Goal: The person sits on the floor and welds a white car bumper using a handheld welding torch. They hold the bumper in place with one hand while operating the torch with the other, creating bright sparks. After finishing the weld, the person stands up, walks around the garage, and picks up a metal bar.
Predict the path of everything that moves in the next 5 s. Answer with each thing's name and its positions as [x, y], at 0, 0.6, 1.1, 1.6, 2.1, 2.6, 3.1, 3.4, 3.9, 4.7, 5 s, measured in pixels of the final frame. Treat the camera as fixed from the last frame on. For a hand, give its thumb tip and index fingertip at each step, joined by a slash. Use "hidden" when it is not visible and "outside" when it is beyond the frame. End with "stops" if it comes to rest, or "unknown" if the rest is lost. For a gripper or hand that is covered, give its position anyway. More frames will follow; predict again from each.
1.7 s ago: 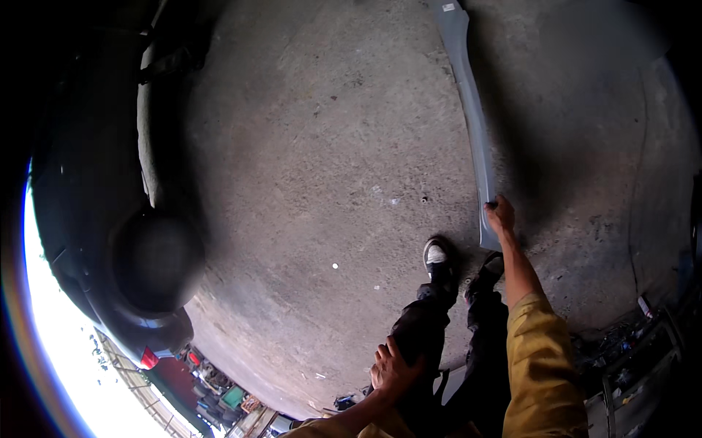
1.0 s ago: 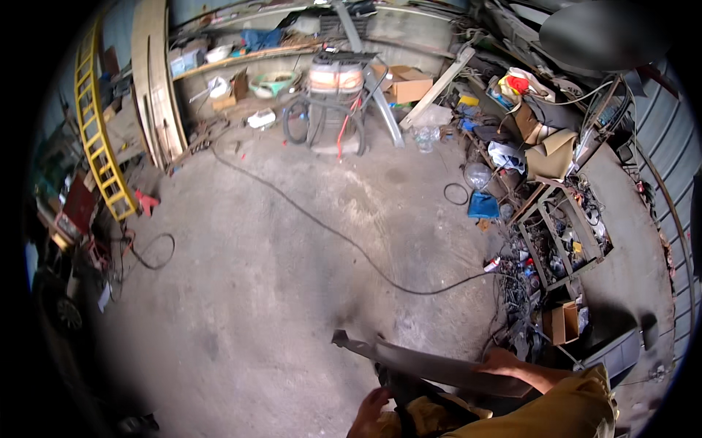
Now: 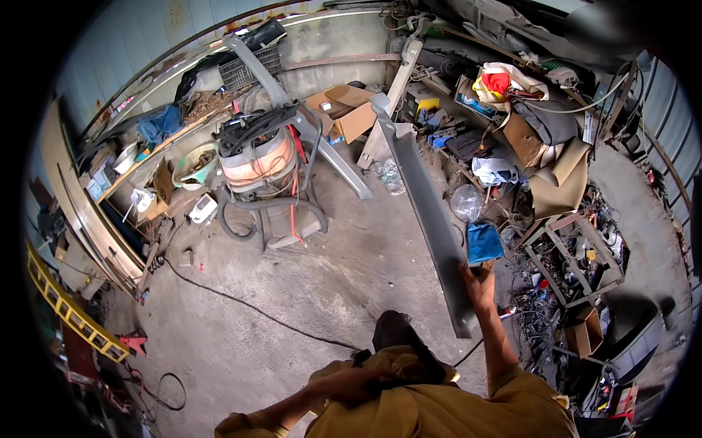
long gray metal rocker panel: [431, 219] [349, 90] hidden hidden hidden hidden hidden hidden hidden hidden hidden
left hand: [386, 396]/[400, 376] [358, 221]/[356, 222] [338, 215]/[330, 212] [248, 275]/[243, 259] [155, 304]/[155, 294] [220, 406]/[222, 403] [135, 412]/[139, 411] [111, 403]/[114, 404] [119, 419]/[122, 422] [147, 427]/[149, 428] [145, 423]/[149, 426]
right hand: [461, 265]/[465, 280] [355, 100]/[359, 112] [294, 204]/[300, 207] [295, 240]/[302, 240] [218, 286]/[222, 286] [163, 314]/[166, 314] [155, 346]/[160, 345] [115, 361]/[117, 361] [107, 391]/[108, 391] [147, 411]/[145, 409] [139, 411]/[139, 410]

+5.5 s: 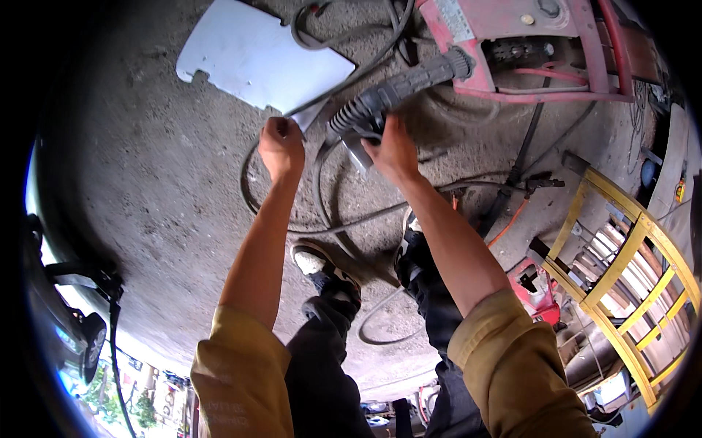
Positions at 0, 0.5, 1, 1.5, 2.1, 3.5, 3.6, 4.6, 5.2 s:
bunch of gray sheet metal scraps: [360, 148] [377, 175] [435, 275] outside outside [450, 422] [452, 420] hidden hidden
left hand: [292, 120]/[286, 124] [314, 14]/[305, 11] [320, 306]/[317, 308] outside outside [474, 419]/[472, 416] [473, 415]/[471, 412] outside [405, 424]/[406, 421]
right hand: [366, 142]/[385, 120] [394, 176]/[399, 160] [452, 271]/[462, 260] outside outside [445, 423]/[443, 422] [449, 421]/[446, 419] [452, 401]/[450, 400] [448, 423]/[448, 420]

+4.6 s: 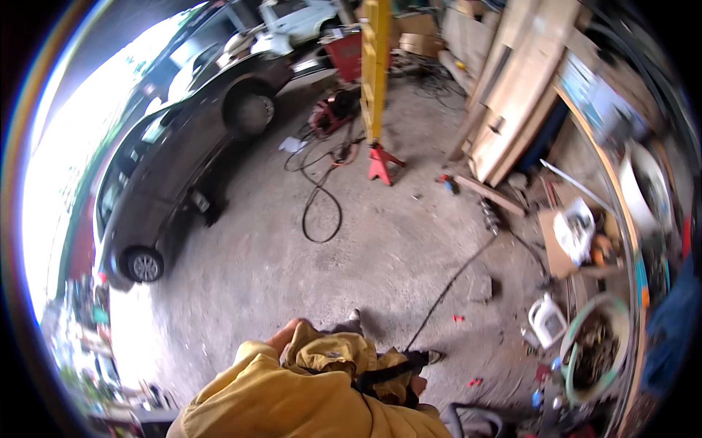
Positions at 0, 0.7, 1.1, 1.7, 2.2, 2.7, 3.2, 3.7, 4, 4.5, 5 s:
floor jack with long pipe handle: [206, 210] [206, 210] [206, 210] [206, 210] [206, 210] [206, 210] [206, 210] [140, 194] [156, 177] [160, 177] [143, 189]
left hand: [308, 322]/[313, 325] [318, 350]/[323, 355] [308, 342]/[316, 345] [255, 331]/[261, 333] [198, 313]/[201, 314] [192, 268]/[196, 270] [165, 215]/[167, 214] [151, 185]/[152, 181] [151, 183]/[151, 178] stops
right hand: [425, 377]/[425, 382] [344, 262]/[347, 263] [271, 260]/[273, 263] [181, 283]/[186, 284] [160, 271]/[165, 277] [155, 248]/[160, 255] [164, 199]/[166, 193] [154, 189]/[157, 187] [154, 189]/[156, 186] [154, 189]/[154, 186] [172, 186]/[173, 185]

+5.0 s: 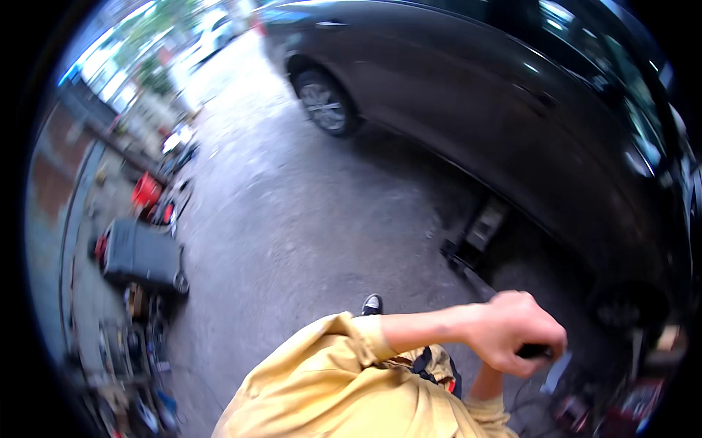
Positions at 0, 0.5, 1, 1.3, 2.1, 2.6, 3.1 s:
floor jack with long pipe handle: [466, 253] [407, 263] [404, 273] [409, 269] [324, 233] hidden hidden
left hand: [539, 358]/[548, 355] [564, 370]/[571, 360] [564, 355]/[572, 335] [562, 335]/[553, 330] [299, 324]/[323, 320] [262, 234]/[275, 235] [222, 214]/[241, 218]
right hand: [498, 307]/[503, 306] [515, 291]/[519, 290] [515, 301]/[518, 300] [519, 309]/[522, 308] [429, 325]/[432, 326] [356, 214]/[357, 215] [269, 138]/[277, 144]

